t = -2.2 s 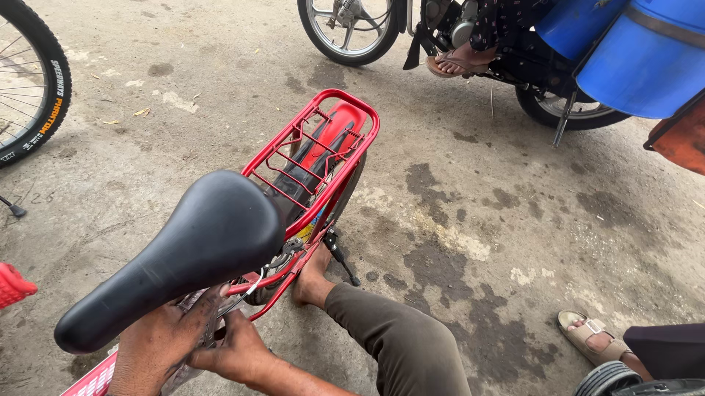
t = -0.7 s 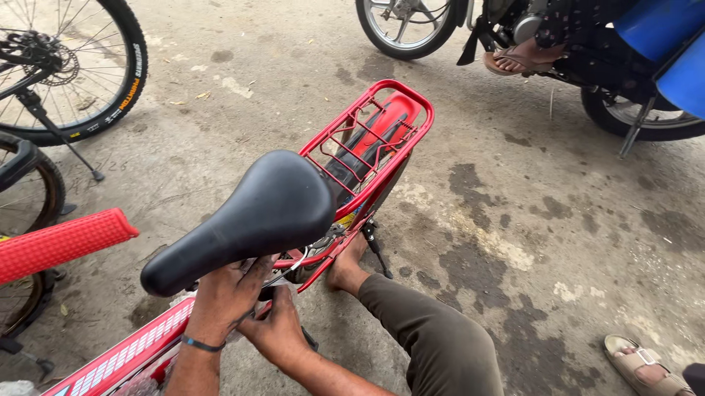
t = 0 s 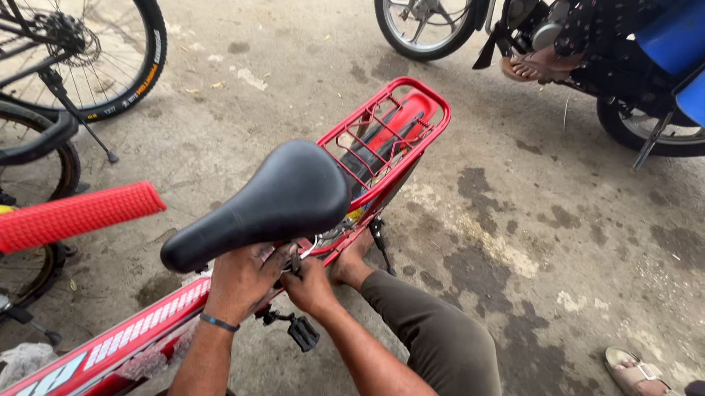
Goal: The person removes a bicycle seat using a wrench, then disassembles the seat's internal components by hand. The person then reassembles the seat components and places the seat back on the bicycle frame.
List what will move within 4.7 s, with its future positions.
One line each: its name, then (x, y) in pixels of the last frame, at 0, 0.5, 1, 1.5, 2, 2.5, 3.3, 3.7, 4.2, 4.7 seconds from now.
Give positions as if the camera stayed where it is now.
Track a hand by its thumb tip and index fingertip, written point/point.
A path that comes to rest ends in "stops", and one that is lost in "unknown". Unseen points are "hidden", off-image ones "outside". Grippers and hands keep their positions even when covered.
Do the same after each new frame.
steel wrench: (295, 265) (280, 306) (273, 301) (300, 258) (247, 303) (270, 282) (237, 314) (262, 294) (263, 302) (296, 265)
left hand: (292, 251)/(288, 239) (290, 259)/(285, 242) (291, 248)/(289, 235) (292, 244)/(288, 233) (283, 244)/(283, 236) (280, 243)/(281, 230) (280, 256)/(285, 244) (272, 254)/(274, 238) (286, 245)/(276, 234) (292, 249)/(287, 235)
right hand: (288, 277)/(288, 278) (295, 272)/(272, 314) (251, 302)/(255, 312) (292, 267)/(301, 263) (231, 319)/(232, 333) (254, 296)/(265, 293) (223, 322)/(225, 339) (242, 294)/(248, 298) (242, 302)/(246, 302) (288, 270)/(295, 267)

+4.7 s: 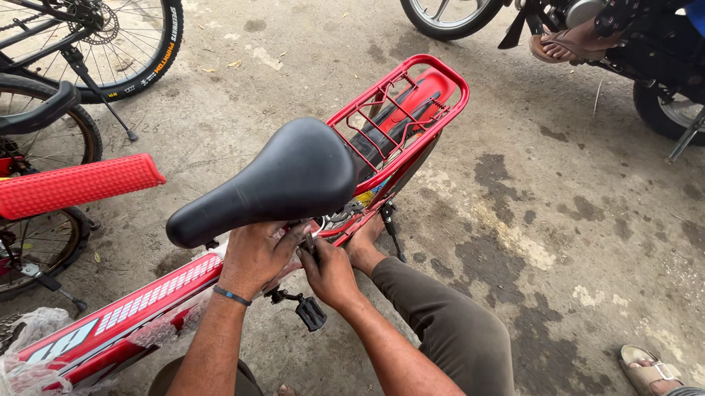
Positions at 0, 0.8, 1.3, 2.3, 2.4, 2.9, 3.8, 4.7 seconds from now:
steel wrench: (310, 246) (270, 283) (314, 248) (298, 264) (279, 277) (293, 261) (265, 289) (309, 252)
right hand: (301, 251)/(309, 248) (254, 283)/(253, 284) (307, 249)/(317, 248) (282, 274)/(286, 268) (259, 289)/(263, 291) (280, 271)/(285, 265) (248, 303)/(249, 309) (297, 262)/(307, 259)

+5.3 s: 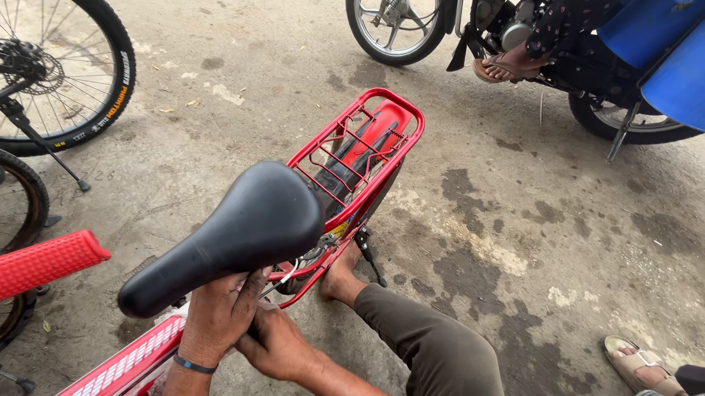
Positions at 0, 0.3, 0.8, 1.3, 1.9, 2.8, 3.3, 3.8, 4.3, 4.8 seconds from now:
steel wrench: (254, 324) (238, 346) (280, 287) (233, 339) (267, 305) (280, 287) (239, 326) (220, 336) (246, 308) (265, 296)
left hand: (265, 270)/(267, 258) (271, 277)/(268, 262) (268, 271)/(263, 257) (268, 270)/(265, 256) (264, 273)/(259, 259) (261, 274)/(254, 261) (261, 268)/(257, 254) (252, 269)/(249, 254) (260, 276)/(256, 256) (262, 272)/(255, 255)
right hand: (228, 342)/(235, 336) (211, 352)/(214, 344) (266, 308)/(278, 305) (218, 342)/(221, 356) (257, 314)/(265, 309) (279, 300)/(289, 299) (226, 340)/(224, 340) (209, 357)/(211, 367) (228, 333)/(234, 344) (252, 313)/(259, 318)

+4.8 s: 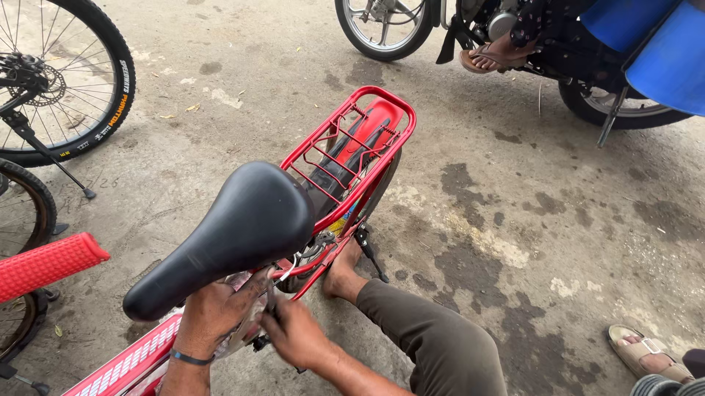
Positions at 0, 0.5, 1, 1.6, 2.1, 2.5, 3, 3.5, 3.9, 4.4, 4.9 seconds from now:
steel wrench: (271, 300) (278, 292) (260, 316) (259, 317) (231, 345) (264, 308) (284, 289) (302, 272) (278, 319) (244, 345) (246, 344)
left hand: (266, 277)/(259, 261) (270, 273)/(269, 264) (263, 270)/(256, 253) (260, 267)/(257, 256) (263, 268)/(251, 252) (262, 270)/(250, 253) (269, 269)/(257, 256) (278, 265)/(253, 243) (285, 270)/(264, 250) (281, 275)/(266, 257) (279, 272)/(264, 256)
right hand: (258, 318)/(266, 322) (269, 300)/(282, 304) (241, 320)/(250, 322) (246, 313)/(254, 321) (216, 350)/(220, 364) (255, 326)/(258, 326) (275, 303)/(286, 306) (292, 281)/(302, 283) (262, 318)/(266, 323) (231, 349)/(234, 367) (231, 341)/(236, 359)

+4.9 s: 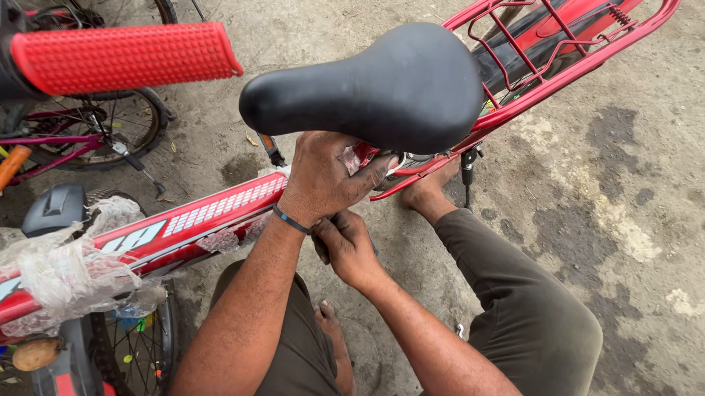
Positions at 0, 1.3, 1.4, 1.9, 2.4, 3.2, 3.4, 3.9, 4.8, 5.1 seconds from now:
steel wrench: (328, 222) (482, 149) (475, 149) (446, 161) (349, 222) (341, 221) (377, 181) (411, 196) (526, 55) (527, 60)
left hand: (395, 161)/(381, 138) (391, 155)/(372, 135) (391, 153)/(373, 134) (394, 154)/(376, 127) (393, 151)/(371, 139) (386, 158)/(370, 135) (382, 149)/(371, 134) (385, 154)/(368, 119) (377, 91)/(358, 54) (381, 98)/(365, 56)
right hand: (316, 214)/(315, 232) (487, 151)/(492, 144) (465, 157)/(483, 149) (429, 162)/(448, 159) (364, 201)/(341, 233) (361, 202)/(336, 230) (376, 179)/(365, 204) (395, 188)/(388, 210) (477, 75)/(447, 119) (480, 77)/(446, 123)

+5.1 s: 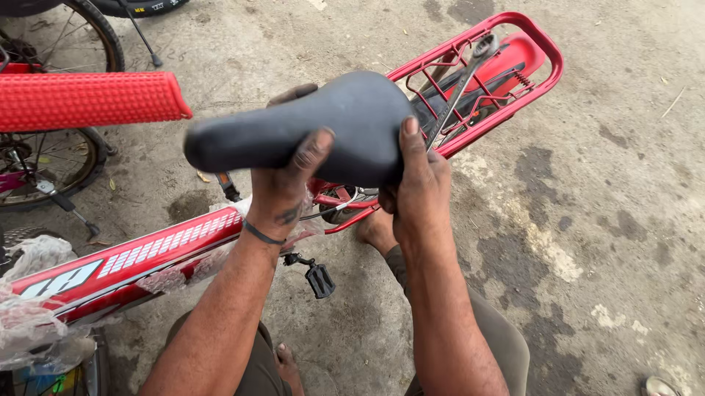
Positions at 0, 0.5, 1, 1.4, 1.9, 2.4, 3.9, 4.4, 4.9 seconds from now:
black bicycle seat: (317, 132) (313, 131) (318, 140) (322, 140) (331, 142) stops
steel wrench: (454, 99) (442, 85) (569, 29) (453, 155) (348, 224) (213, 170) (226, 182) (213, 196) hidden
left hand: (322, 138)/(307, 95) (319, 148)/(298, 88) (348, 158)/(312, 97) (353, 177)/(311, 130) (313, 240)/(333, 215) (271, 150)/(282, 143) (295, 147)/(304, 145) (296, 154)/(303, 151) (307, 151)/(310, 135)
right hand: (415, 115)/(390, 155) (412, 115)/(389, 150) (594, 35)/(499, 114) (466, 184)/(431, 211) (359, 258)/(337, 272) (418, 219)/(384, 226) (379, 231)/(386, 235) (373, 236)/(380, 240) (362, 242)/(368, 243)

